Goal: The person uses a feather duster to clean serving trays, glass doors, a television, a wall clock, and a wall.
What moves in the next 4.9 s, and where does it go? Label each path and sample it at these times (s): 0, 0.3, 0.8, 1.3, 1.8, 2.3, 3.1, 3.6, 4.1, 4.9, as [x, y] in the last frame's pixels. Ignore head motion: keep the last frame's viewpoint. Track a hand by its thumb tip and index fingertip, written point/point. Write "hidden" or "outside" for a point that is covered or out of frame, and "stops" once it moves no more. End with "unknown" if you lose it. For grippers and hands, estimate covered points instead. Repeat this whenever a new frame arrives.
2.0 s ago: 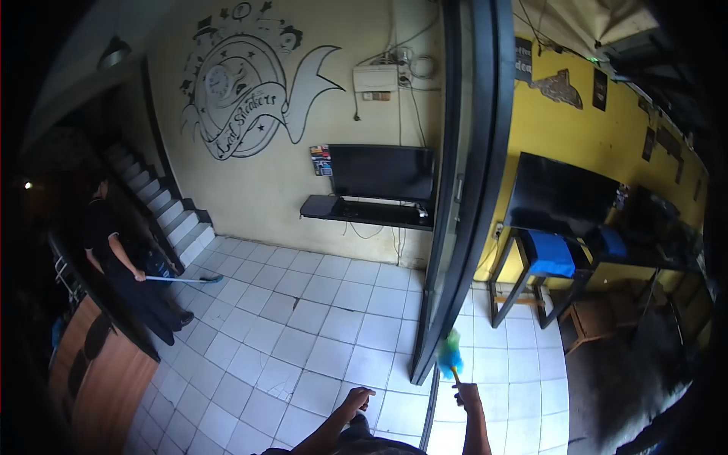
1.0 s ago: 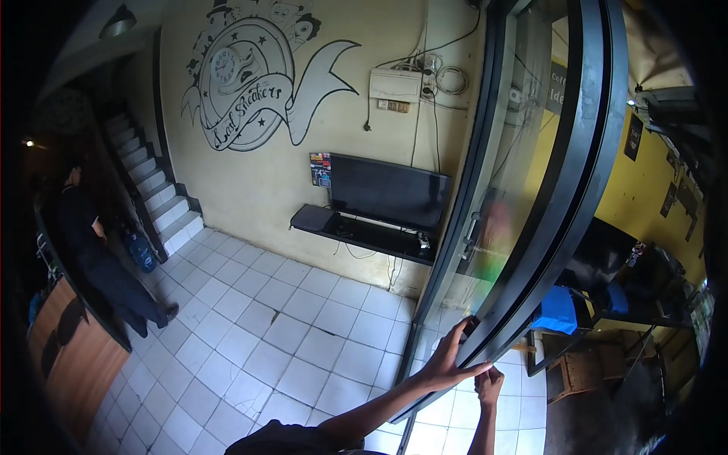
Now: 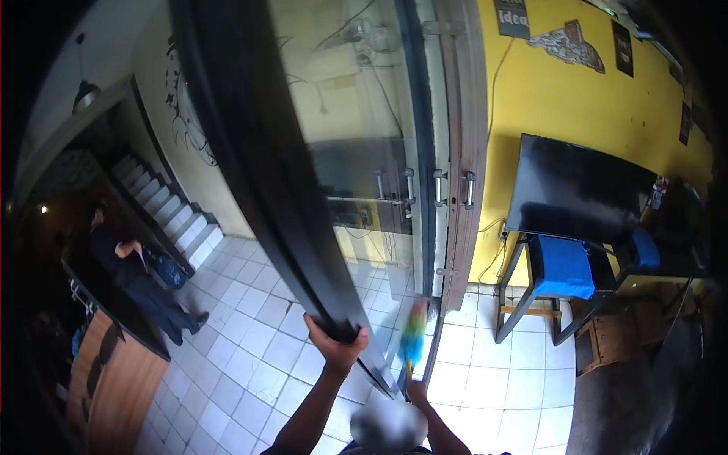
rainbow feather duster: [414, 336] [419, 294] [419, 278] [418, 314] [428, 225] [422, 237] [415, 242] [389, 396] [402, 377] [400, 368]
left hand: [363, 329]/[314, 304] [358, 328]/[307, 306] [355, 332]/[302, 310] [361, 339]/[309, 315] [306, 337]/[314, 310] [341, 320]/[336, 303] [315, 319]/[318, 310] [352, 315]/[339, 298] stops
right hand: [404, 379]/[405, 382] [406, 341]/[409, 343] [411, 346]/[413, 346] [422, 348]/[420, 356] [418, 276]/[415, 275] [411, 304]/[405, 302] [409, 316]/[403, 312] [401, 411]/[398, 413] [400, 401]/[401, 400] [393, 401]/[397, 399]

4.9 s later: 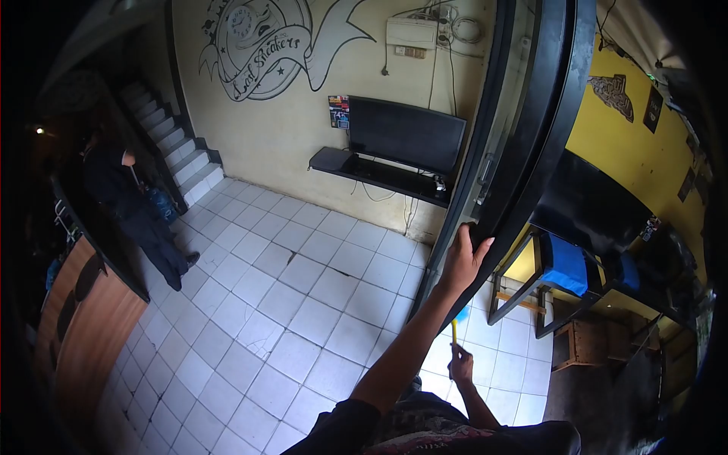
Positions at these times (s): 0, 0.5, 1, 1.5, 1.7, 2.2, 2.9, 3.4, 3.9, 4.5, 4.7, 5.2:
rainbow feather duster: [461, 314] [468, 307] [477, 301] [478, 287] [491, 225] [495, 175] [478, 208] [483, 213] [458, 285] [469, 299] [468, 309] [606, 153]
left hand: [489, 239]/[473, 224] [490, 240]/[472, 225] [489, 240]/[472, 225] [483, 238]/[469, 225] [470, 240]/[455, 223] [468, 244]/[456, 236] [475, 233]/[467, 238] [475, 234]/[467, 241] [446, 249]/[444, 247] [498, 257]/[482, 235] stops
right hand: [454, 345]/[451, 346] [464, 343]/[457, 343] [458, 357]/[462, 347] [475, 340]/[467, 338] [488, 306]/[483, 299] [495, 224]/[486, 224] [476, 256]/[470, 261] [479, 254]/[473, 260] [457, 302]/[451, 309] [464, 335]/[458, 334] [465, 349]/[458, 347] [540, 283]/[540, 266]

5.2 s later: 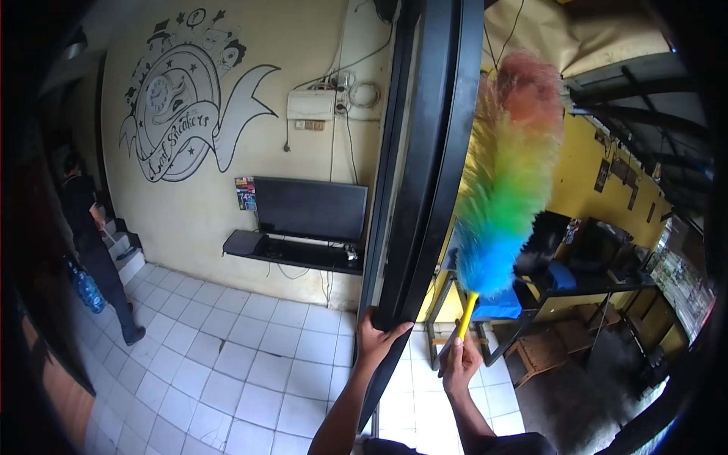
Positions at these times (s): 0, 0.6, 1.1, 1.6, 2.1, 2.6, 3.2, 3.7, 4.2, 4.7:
rainbow feather duster: [503, 199] [462, 157] [502, 62] outside outside outside [416, 349] [334, 444] [336, 355] [345, 340]
left hand: [407, 323]/[390, 311] [406, 333]/[390, 317] [401, 339]/[393, 319] [306, 366]/[318, 363] [242, 361]/[247, 362] [236, 359]/[241, 361] [246, 389]/[250, 391] [267, 362]/[268, 364] [301, 328]/[301, 330] [312, 309]/[311, 312]
right hand: [457, 339]/[454, 324] [458, 347]/[466, 325] [513, 281]/[527, 264] [592, 197]/[610, 183] [597, 169]/[615, 168] [524, 118]/[576, 122] [331, 418]/[340, 420] outside [318, 413]/[320, 414] [314, 383]/[315, 386]

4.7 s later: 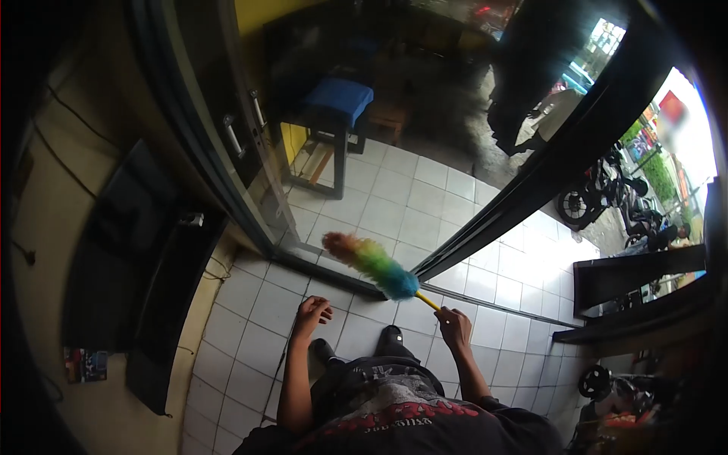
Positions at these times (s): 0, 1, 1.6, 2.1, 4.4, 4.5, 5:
rainbow feather duster: [377, 268] [434, 135] [281, 177] [277, 200] hidden [372, 55] [509, 129]
left hand: [328, 303]/[327, 305] [263, 315]/[264, 316] [243, 317]/[245, 318] [246, 323]/[247, 325] unknown
right hand: [442, 312]/[445, 311] [391, 245]/[393, 246] [352, 242]/[354, 240] [355, 237]/[355, 235] unknown

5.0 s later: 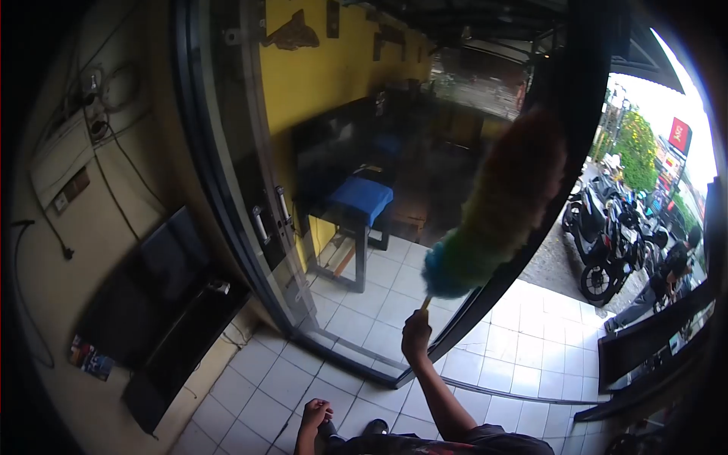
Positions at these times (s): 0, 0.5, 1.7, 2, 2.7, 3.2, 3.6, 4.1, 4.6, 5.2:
rainbow feather duster: [487, 222] [440, 220] [282, 280] [278, 342] [194, 343] [187, 364] [189, 346] [218, 313] [226, 333] [246, 313]
left hand: [329, 403]/[328, 405] [322, 414]/[320, 415] [236, 344]/[237, 348] [235, 334]/[236, 338] [206, 374]/[210, 377] [182, 384]/[172, 377] [190, 390]/[175, 374] stops
right hand: [419, 314]/[412, 322] [407, 318]/[405, 325] [320, 310]/[330, 318] [318, 347]/[329, 351] [235, 354]/[238, 357] [231, 370]/[230, 370] [223, 370]/[224, 369] [240, 350]/[247, 356] [256, 369]/[262, 376] [261, 351]/[267, 359]

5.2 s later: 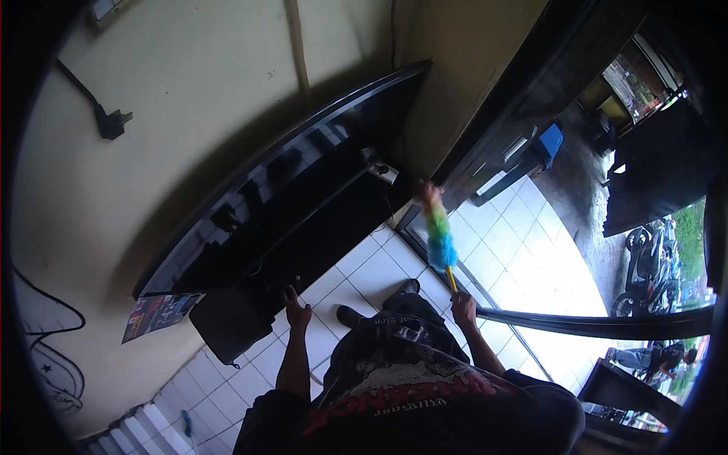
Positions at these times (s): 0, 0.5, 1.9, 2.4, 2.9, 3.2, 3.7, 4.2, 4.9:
rainbow feather duster: [437, 231] [430, 230] [425, 202] [448, 231] [423, 236] [383, 237] [371, 242] [359, 248] [415, 249]
left hand: [308, 306]/[289, 285] [311, 305]/[287, 284] [379, 301]/[370, 299] [383, 323]/[377, 325] [370, 317]/[365, 318] [320, 308]/[305, 297] [295, 307]/[278, 291] [289, 302]/[286, 295] [295, 282]/[293, 284]
right hand: [454, 289]/[452, 296] [454, 291]/[454, 297] [466, 248]/[466, 252] [488, 283]/[489, 287] [479, 279]/[480, 283] [450, 292]/[451, 294] [411, 306]/[413, 308] [395, 310]/[399, 311] [440, 315]/[441, 328]

